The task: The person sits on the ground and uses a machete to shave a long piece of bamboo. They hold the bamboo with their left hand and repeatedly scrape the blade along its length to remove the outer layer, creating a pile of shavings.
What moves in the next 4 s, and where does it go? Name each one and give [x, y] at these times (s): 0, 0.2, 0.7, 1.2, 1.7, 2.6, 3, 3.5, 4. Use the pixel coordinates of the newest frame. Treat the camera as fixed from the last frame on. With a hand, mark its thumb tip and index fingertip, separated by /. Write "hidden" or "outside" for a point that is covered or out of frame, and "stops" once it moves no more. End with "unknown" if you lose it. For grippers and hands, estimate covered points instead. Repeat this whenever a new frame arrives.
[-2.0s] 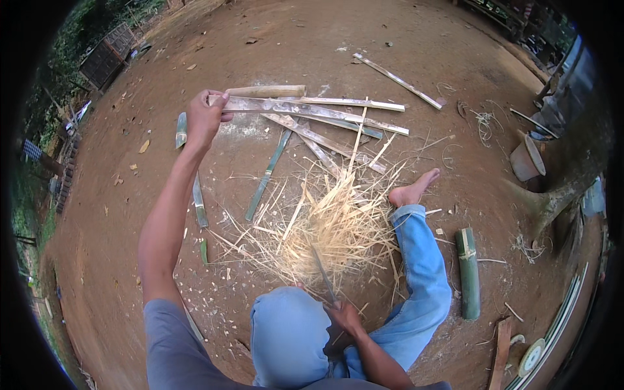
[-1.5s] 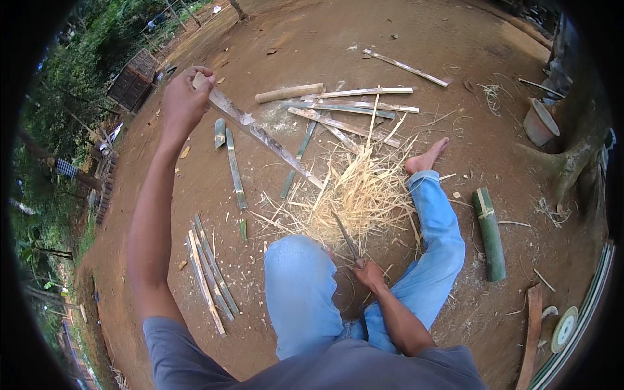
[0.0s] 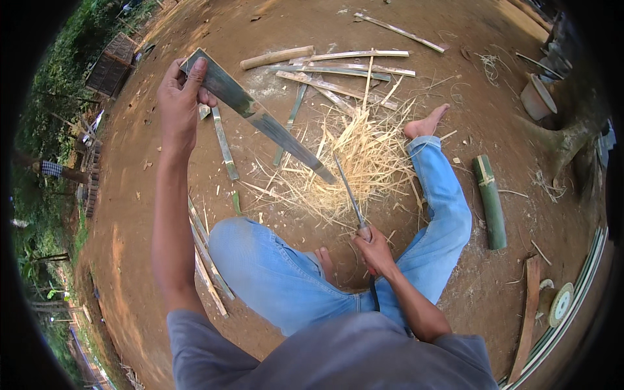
long split bamboo strip: [263, 121] [257, 122] [253, 197] [257, 202] [264, 195] [260, 177] [253, 173] [266, 195] [264, 190]
machete: [351, 196] [352, 189] [281, 204] [308, 206] [288, 209] [338, 192] [347, 196] [284, 201] [302, 194]
left hand: [202, 61]/[206, 63] [189, 67]/[198, 66] [186, 248]/[181, 203] [176, 261]/[171, 231] [165, 254]/[164, 228] [142, 195]/[151, 167] [122, 181]/[144, 151] [141, 226]/[163, 237] [141, 225]/[161, 239]
right hand: [356, 238]/[362, 240] [356, 237]/[365, 237] [315, 253]/[321, 242] [330, 243]/[333, 238] [332, 236]/[334, 231] [354, 220]/[358, 220] [355, 219]/[359, 225] [321, 238]/[325, 233] [335, 231]/[338, 229]

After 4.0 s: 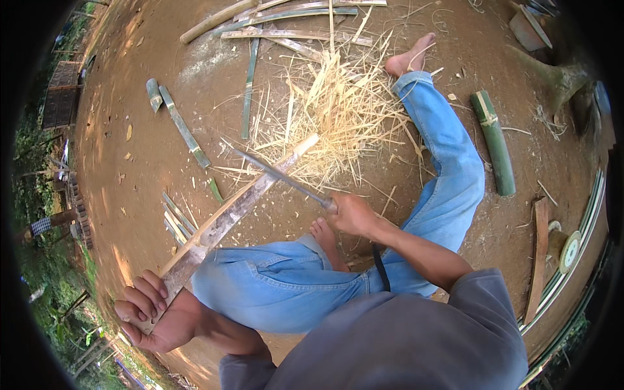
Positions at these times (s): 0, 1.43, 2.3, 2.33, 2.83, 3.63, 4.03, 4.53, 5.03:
long split bamboo strip: [231, 213] [214, 207] [223, 198] [221, 199] [224, 197] [218, 193] [216, 194] [204, 183] [197, 188]
machete: [283, 177] [286, 180] [342, 159] [340, 158] [282, 186] [298, 171] [321, 157] [329, 159] [331, 161]
left hand: [121, 323]/[146, 323] [86, 285]/[109, 292] [85, 269]/[108, 287] [84, 270]/[107, 287] [76, 271]/[102, 288] [76, 259]/[94, 270] [76, 258]/[93, 268] [72, 238]/[89, 236] [65, 227]/[84, 237]
right hand: [330, 212]/[333, 207] [326, 214]/[330, 211] [353, 190]/[357, 192] [350, 192]/[354, 192] [333, 205]/[336, 202] [328, 201]/[329, 199] [343, 188]/[346, 191] [346, 191]/[351, 197] [339, 195]/[346, 197]

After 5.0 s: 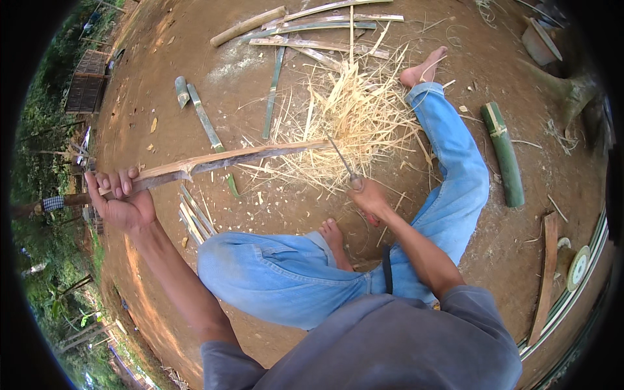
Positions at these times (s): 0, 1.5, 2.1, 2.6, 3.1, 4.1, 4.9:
long split bamboo strip: [215, 161] [229, 179] [226, 183] [232, 187] [236, 183] [229, 178] [227, 188]
machete: [342, 158] [345, 162] [314, 170] [275, 191] [325, 162] [339, 162] [339, 167]
left hand: [87, 176]/[103, 187] [94, 216]/[113, 232] [97, 233]/[117, 228] [99, 245]/[120, 236] [99, 240]/[118, 231] [97, 232]/[114, 223] [100, 230]/[118, 228]
right hand: [348, 190]/[355, 194] [359, 187]/[364, 193] [336, 206]/[340, 207] [327, 213]/[330, 209] [347, 194]/[350, 192] [357, 185]/[361, 187] [356, 193]/[359, 196]

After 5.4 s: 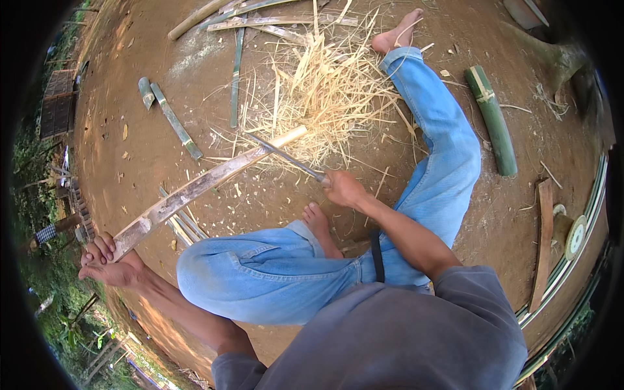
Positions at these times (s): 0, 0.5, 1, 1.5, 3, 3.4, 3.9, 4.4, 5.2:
machete: [288, 158] [309, 144] [324, 141] [266, 172] [318, 142] [298, 151] [294, 148] [309, 146] [320, 145]
left hand: [79, 276]/[94, 259] [79, 278]/[96, 264] [78, 277]/[94, 262] [91, 269]/[101, 261] [91, 274]/[98, 247] [89, 283]/[100, 258] [87, 290]/[102, 272] [89, 291]/[93, 274] [87, 281]/[95, 261]
right hand: [328, 182]/[331, 179] [335, 173]/[339, 170] [342, 167]/[346, 170] [313, 197]/[315, 193] [338, 172]/[340, 169] [331, 180]/[333, 175] [330, 179]/[334, 176] [335, 179]/[338, 177] [338, 178]/[342, 178]

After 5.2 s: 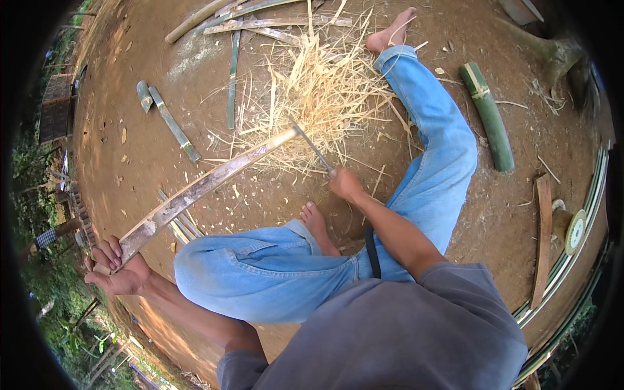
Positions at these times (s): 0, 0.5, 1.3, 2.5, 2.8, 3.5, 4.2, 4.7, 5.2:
long split bamboo strip: [202, 186] [201, 187] [202, 191] [202, 202] [203, 204] [209, 201] [206, 193] [206, 192] [206, 187]
machete: [313, 147] [306, 149] [314, 143] [309, 152] [315, 155] [300, 160] [321, 146] [293, 151] [314, 142]
left hand: [86, 285]/[93, 265] [88, 286]/[87, 257] [94, 269]/[96, 252] [98, 288]/[107, 286] [105, 295]/[108, 291] [110, 298]/[110, 296] [99, 283]/[100, 277] [97, 276]/[101, 272] [93, 272]/[99, 270]

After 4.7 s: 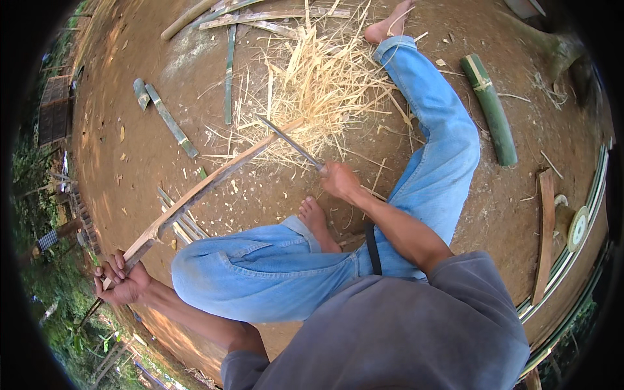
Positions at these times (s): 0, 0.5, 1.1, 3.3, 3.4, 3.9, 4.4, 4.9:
long split bamboo strip: [203, 187] [202, 182] [195, 190] [191, 184] stops
machete: [292, 143] [313, 135] [306, 137] [266, 157] [302, 136] [316, 133] [275, 155] [317, 134]
left hand: [95, 277]/[99, 273] [92, 273]/[97, 271] [91, 280]/[100, 270] [93, 280]/[95, 266] [91, 280]/[93, 267] [90, 278]/[93, 265] [91, 282]/[93, 268] [86, 276]/[89, 262]
right hand: [322, 179]/[325, 175] [332, 165]/[335, 165] [327, 166]/[331, 165] [311, 181]/[312, 176] [325, 170]/[327, 167] [332, 162]/[334, 161] [319, 179]/[322, 174] [332, 163]/[335, 164]

